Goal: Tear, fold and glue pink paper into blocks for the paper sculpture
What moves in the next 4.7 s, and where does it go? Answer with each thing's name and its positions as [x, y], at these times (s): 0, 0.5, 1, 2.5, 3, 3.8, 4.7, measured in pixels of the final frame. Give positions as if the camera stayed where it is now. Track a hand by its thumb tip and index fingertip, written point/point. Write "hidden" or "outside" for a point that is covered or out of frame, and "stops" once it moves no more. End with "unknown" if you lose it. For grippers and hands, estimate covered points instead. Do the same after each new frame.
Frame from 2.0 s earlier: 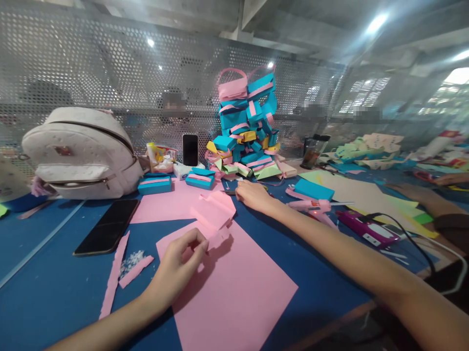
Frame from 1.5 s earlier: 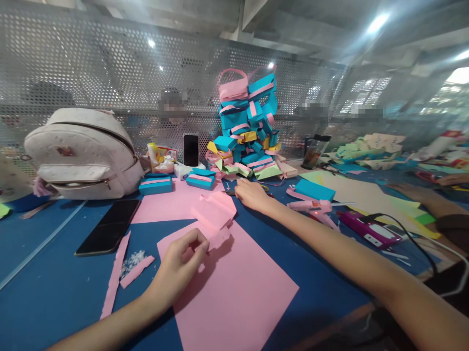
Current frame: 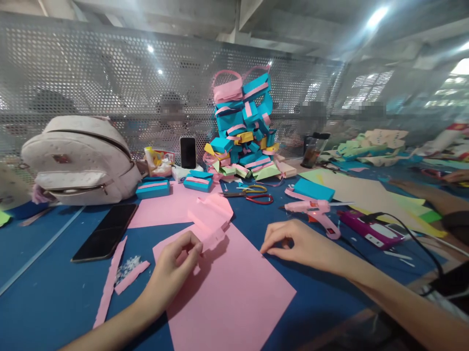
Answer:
short pink paper strip: [212, 240] [212, 240] [213, 239] [213, 238] [212, 238] [211, 253] [218, 255]
left hand: [201, 241]/[198, 260] [200, 241]/[197, 259] [201, 241]/[198, 258] [201, 240]/[198, 256] [200, 241]/[196, 257] [208, 244]/[203, 263] [212, 249]/[206, 265]
right hand: [270, 249]/[261, 256] [260, 253]/[262, 257] [274, 235]/[302, 247] [373, 283]/[370, 295] [228, 224]/[218, 217] [227, 248]/[230, 248] [223, 256]/[223, 251]

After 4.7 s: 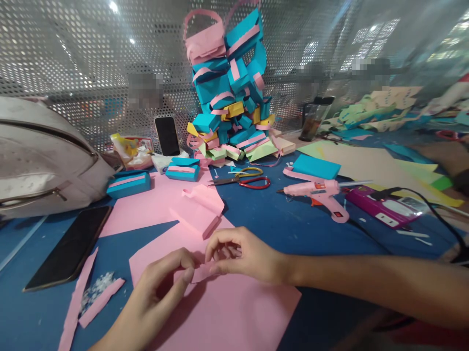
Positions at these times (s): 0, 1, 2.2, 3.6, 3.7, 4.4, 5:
short pink paper strip: [201, 273] [195, 278] [205, 291] [171, 291] [170, 285] [198, 282] [202, 284]
left hand: [192, 267]/[186, 288] [200, 277]/[198, 276] [206, 286]/[204, 291] [196, 289]/[201, 299] [194, 293]/[199, 297] [204, 278]/[187, 288] [202, 278]/[191, 288]
right hand: [206, 279]/[208, 265] [207, 285]/[211, 277] [214, 285]/[214, 286] [225, 251]/[233, 262] [225, 249]/[236, 259] stops

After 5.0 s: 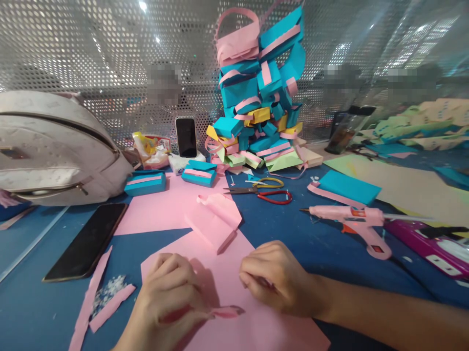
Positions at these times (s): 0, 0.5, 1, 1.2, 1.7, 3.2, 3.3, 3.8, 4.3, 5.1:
short pink paper strip: [220, 312] [220, 317] [214, 304] [213, 293] [224, 273] [204, 338] [203, 335] [221, 311] [225, 297] [225, 300]
pink hot glue gun: [356, 216] [356, 216] [356, 216] [356, 216] [356, 216] [356, 216] [356, 216] [356, 216] [356, 216] [368, 221]
left hand: [220, 304]/[207, 314] [217, 306]/[209, 319] [221, 307]/[207, 306] [216, 296]/[204, 289] [211, 289]/[208, 276] [190, 299]/[205, 298] [194, 292]/[204, 292] [207, 313]/[221, 300] [208, 305]/[215, 287] [184, 327]/[206, 315]
right hand: [247, 275]/[259, 289] [245, 277]/[260, 291] [237, 311]/[232, 298] [240, 287]/[237, 290] [241, 255]/[252, 269] [237, 309]/[223, 307] [237, 344]/[212, 323] outside/[254, 329] [306, 315]/[297, 307] [371, 244]/[357, 236]

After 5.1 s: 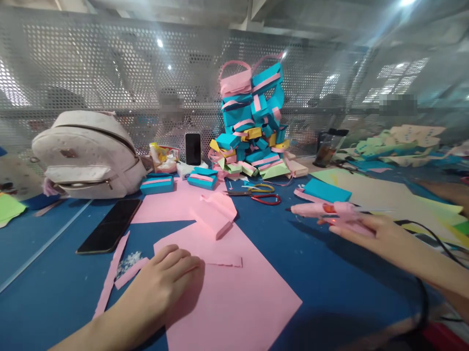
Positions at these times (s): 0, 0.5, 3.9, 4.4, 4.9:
pink hot glue gun: [330, 211] hidden hidden [232, 233] [216, 233]
left hand: [192, 275]/[207, 271] [187, 285]/[205, 272] [191, 284]/[204, 280] [190, 287]/[202, 280] [188, 290]/[198, 286]

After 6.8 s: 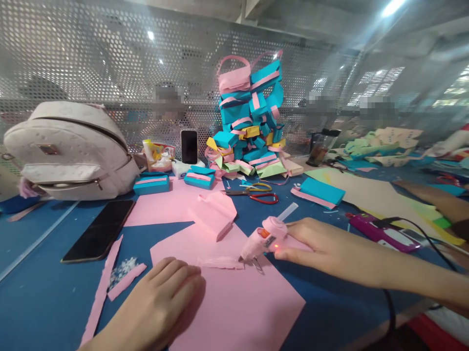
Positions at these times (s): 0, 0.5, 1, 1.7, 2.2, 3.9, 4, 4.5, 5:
short pink paper strip: [220, 262] [220, 262] [217, 263] [220, 262] [222, 263] [226, 261] [225, 258] [227, 271] [230, 274]
pink hot glue gun: [266, 237] [255, 236] [240, 237] [260, 239] [273, 240] [323, 211] stops
left hand: [196, 292]/[208, 285] [195, 293]/[207, 286] [193, 291]/[208, 285] [195, 291]/[209, 285] [195, 288]/[211, 284] [198, 265]/[207, 262] [197, 261]/[207, 260] [205, 272]/[197, 291] [208, 281]/[203, 300]
right hand: [272, 248]/[266, 250] [262, 249]/[257, 257] [245, 248]/[245, 254] unknown

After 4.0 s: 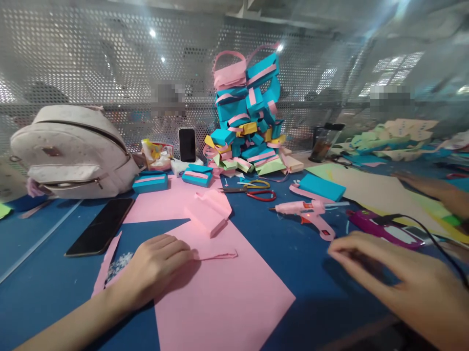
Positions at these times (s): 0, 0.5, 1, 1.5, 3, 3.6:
short pink paper strip: [215, 254] [215, 266] [217, 269] [234, 260] [201, 216] [200, 216]
folded pink paper box: [209, 213] [209, 213] [209, 213] [208, 213] [193, 220] [192, 220]
left hand: [188, 257]/[197, 256] [193, 268]/[185, 284] [194, 276]/[190, 293] [193, 208]/[201, 209] unknown
right hand: [338, 253]/[334, 252] [226, 280]/[230, 265] [238, 263]/[242, 275] [246, 250]/[247, 254] [203, 216]/[207, 217] [205, 213]/[208, 215]

